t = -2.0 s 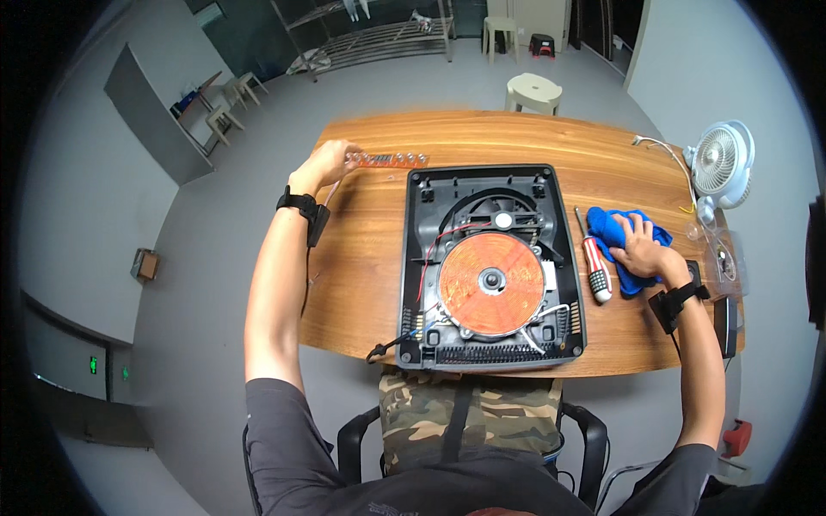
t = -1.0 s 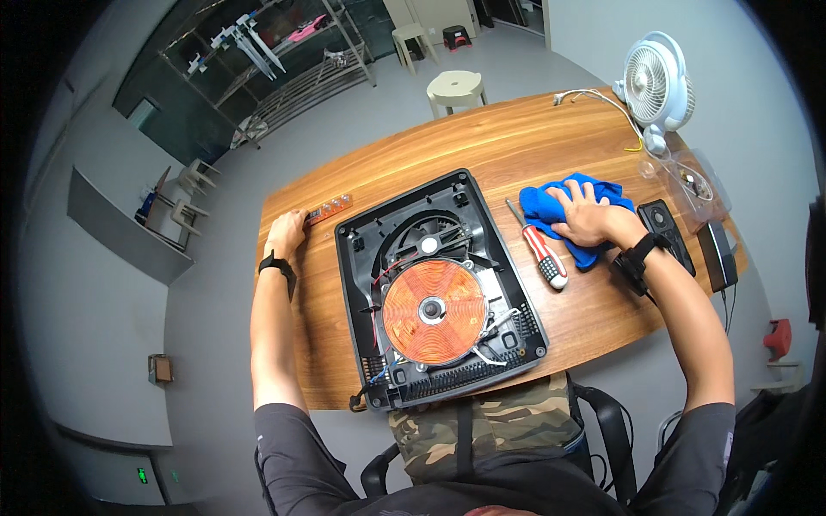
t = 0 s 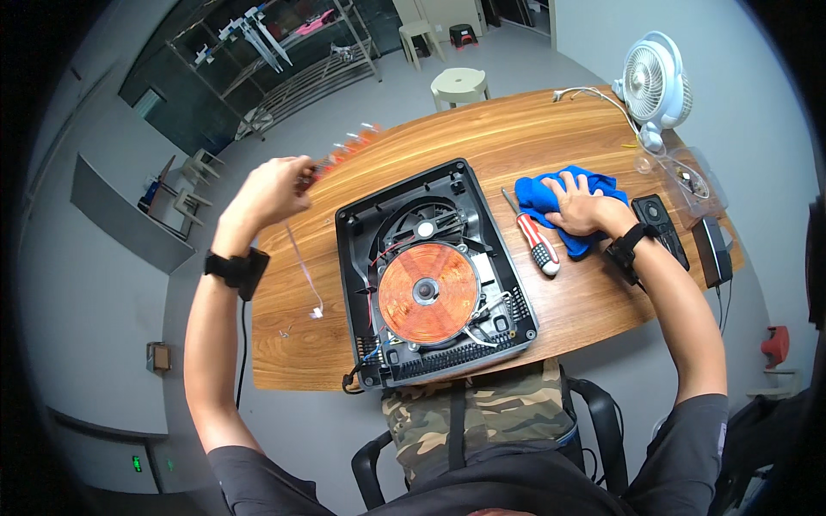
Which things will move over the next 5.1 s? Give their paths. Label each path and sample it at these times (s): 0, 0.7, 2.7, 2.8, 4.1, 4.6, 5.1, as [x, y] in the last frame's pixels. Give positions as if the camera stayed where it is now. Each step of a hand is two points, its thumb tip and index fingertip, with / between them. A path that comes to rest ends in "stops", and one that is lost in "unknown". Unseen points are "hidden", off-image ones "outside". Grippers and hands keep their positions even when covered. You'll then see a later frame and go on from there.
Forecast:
orange control circuit board with white cable: [336, 157] [412, 195] [413, 194] [411, 195] stops
left hand: [302, 193]/[311, 169] [371, 218]/[376, 205] [374, 214]/[376, 198] [373, 213]/[375, 196] [359, 225]/[363, 207] stops
right hand: [550, 219]/[547, 179] [546, 219]/[544, 179] [550, 220]/[545, 176] [551, 220]/[545, 175] [463, 187]/[450, 185] [458, 186]/[451, 178] [465, 186]/[451, 177]

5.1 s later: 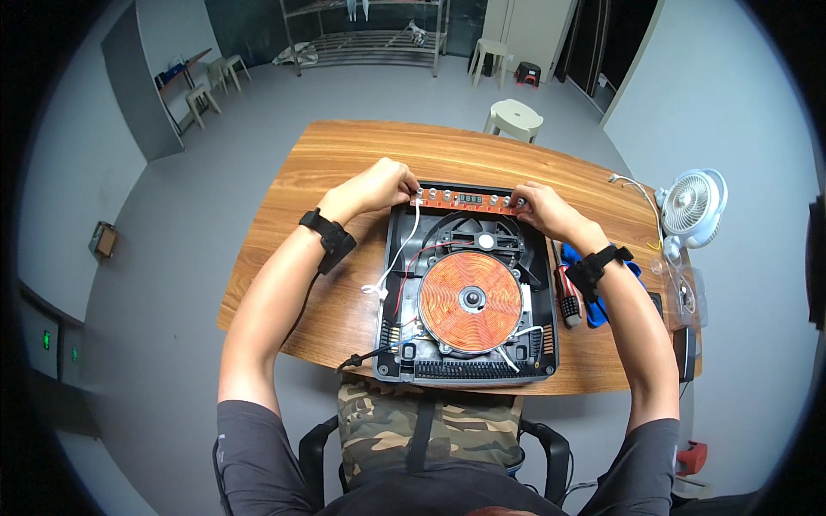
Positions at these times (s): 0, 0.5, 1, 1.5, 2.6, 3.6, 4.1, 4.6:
left hand: [407, 199]/[415, 186] [409, 205]/[411, 193] [404, 210]/[409, 202] [405, 258]/[409, 254] [399, 258]/[403, 251] [405, 305]/[405, 294] [409, 297]/[405, 293] [412, 294]/[408, 291]

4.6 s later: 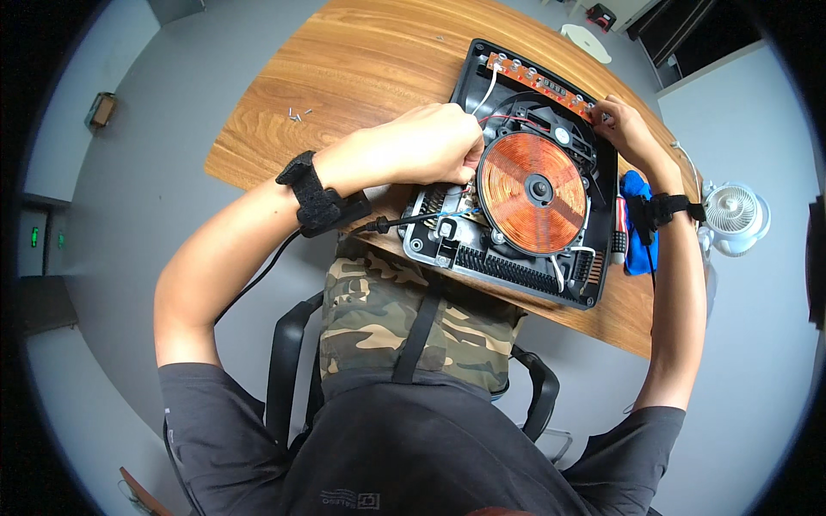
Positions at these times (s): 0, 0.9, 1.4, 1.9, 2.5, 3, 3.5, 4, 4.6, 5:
screwdriver with stars-and-stripes handle: [621, 215] [621, 215] [621, 215] [621, 215] [621, 215] [621, 215] [621, 215] [619, 212] [630, 210] [624, 171]
left hand: [463, 166]/[459, 162] [465, 169]/[457, 163] [460, 175]/[460, 167] [357, 111]/[358, 101] [318, 105]/[321, 95] [345, 68]/[349, 63] [417, 40]/[422, 37] [429, 42]/[429, 38] [431, 36]/[426, 32] [502, 80]/[503, 76]
right hand: [598, 129]/[597, 122] [596, 128]/[597, 121] [593, 128]/[589, 122] [590, 128]/[587, 118] [593, 126]/[587, 118] [591, 125]/[588, 119] [618, 149]/[622, 139] [603, 229]/[621, 221] [615, 223]/[627, 223] [618, 195]/[626, 178]

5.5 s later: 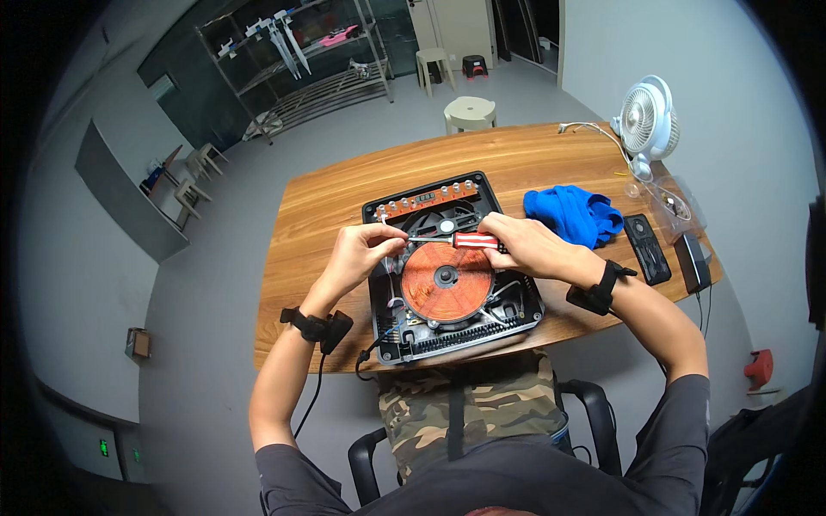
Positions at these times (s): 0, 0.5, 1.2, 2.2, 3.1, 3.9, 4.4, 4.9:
orange control circuit board with white cable: [425, 200] [425, 200] [425, 200] [450, 195] stops
screwdriver with stars-and-stripes handle: [467, 240] [471, 241] [487, 217] [489, 152] [487, 156] [475, 155] stops
small silver screw: [408, 239] [411, 238] [424, 226] [473, 181] [473, 188] [471, 189] [474, 190] [480, 188]
left hand: [399, 241]/[403, 238] [404, 239]/[408, 236] [423, 229]/[429, 212] [443, 205]/[441, 191] stops
right hand: [487, 254]/[488, 235] [491, 255]/[491, 237] [508, 224]/[507, 210] [486, 143]/[495, 127] [481, 147]/[490, 127] [456, 132]/[467, 125] [450, 127]/[476, 122] [464, 126]/[487, 130]

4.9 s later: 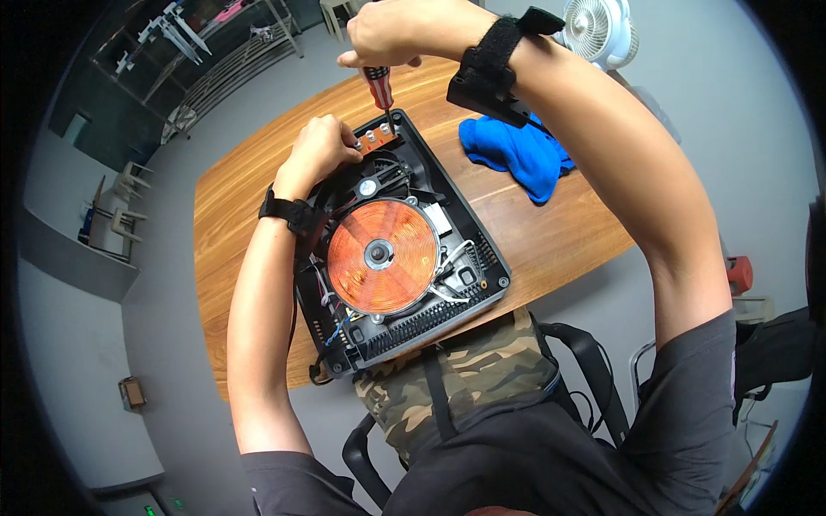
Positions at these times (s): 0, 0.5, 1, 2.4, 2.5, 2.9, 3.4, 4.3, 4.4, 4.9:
right hand: [355, 61]/[390, 59] [339, 74]/[335, 58] [348, 69]/[368, 63] [359, 64]/[388, 60] [356, 67]/[389, 61] [342, 77]/[358, 63] [344, 87]/[354, 62] [366, 75]/[369, 63] [376, 71]/[374, 60] [364, 76]/[386, 80]

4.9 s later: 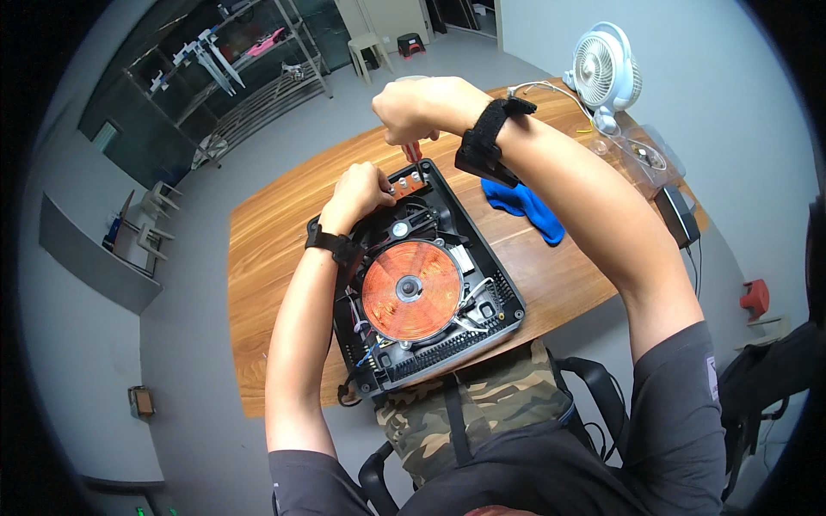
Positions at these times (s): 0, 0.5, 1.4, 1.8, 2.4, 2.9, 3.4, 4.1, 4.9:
orange control circuit board with white cable: [396, 190] [399, 191] [370, 205] stops
screwdriver with stars-and-stripes handle: [412, 151] [430, 142] [417, 147] [422, 149] [417, 159] [410, 138] [372, 179] [376, 185] [379, 195]
small silver screw: hidden hidden hidden hidden hidden [327, 223] [353, 219] [359, 225] [366, 232]
left hand: [389, 205]/[384, 191] [400, 199]/[394, 185] [298, 232]/[300, 231] [303, 227]/[302, 230] [305, 228]/[300, 228] [323, 225]/[323, 222] [351, 230]/[351, 228] [356, 231]/[351, 224] [366, 240]/[358, 229]
right hand: [400, 129]/[419, 132] [422, 124]/[435, 116] [408, 135]/[419, 121] [416, 136]/[427, 124] [404, 141]/[411, 131] [396, 118]/[408, 109] [364, 160]/[386, 142] [369, 167]/[389, 152] [372, 181]/[390, 160]

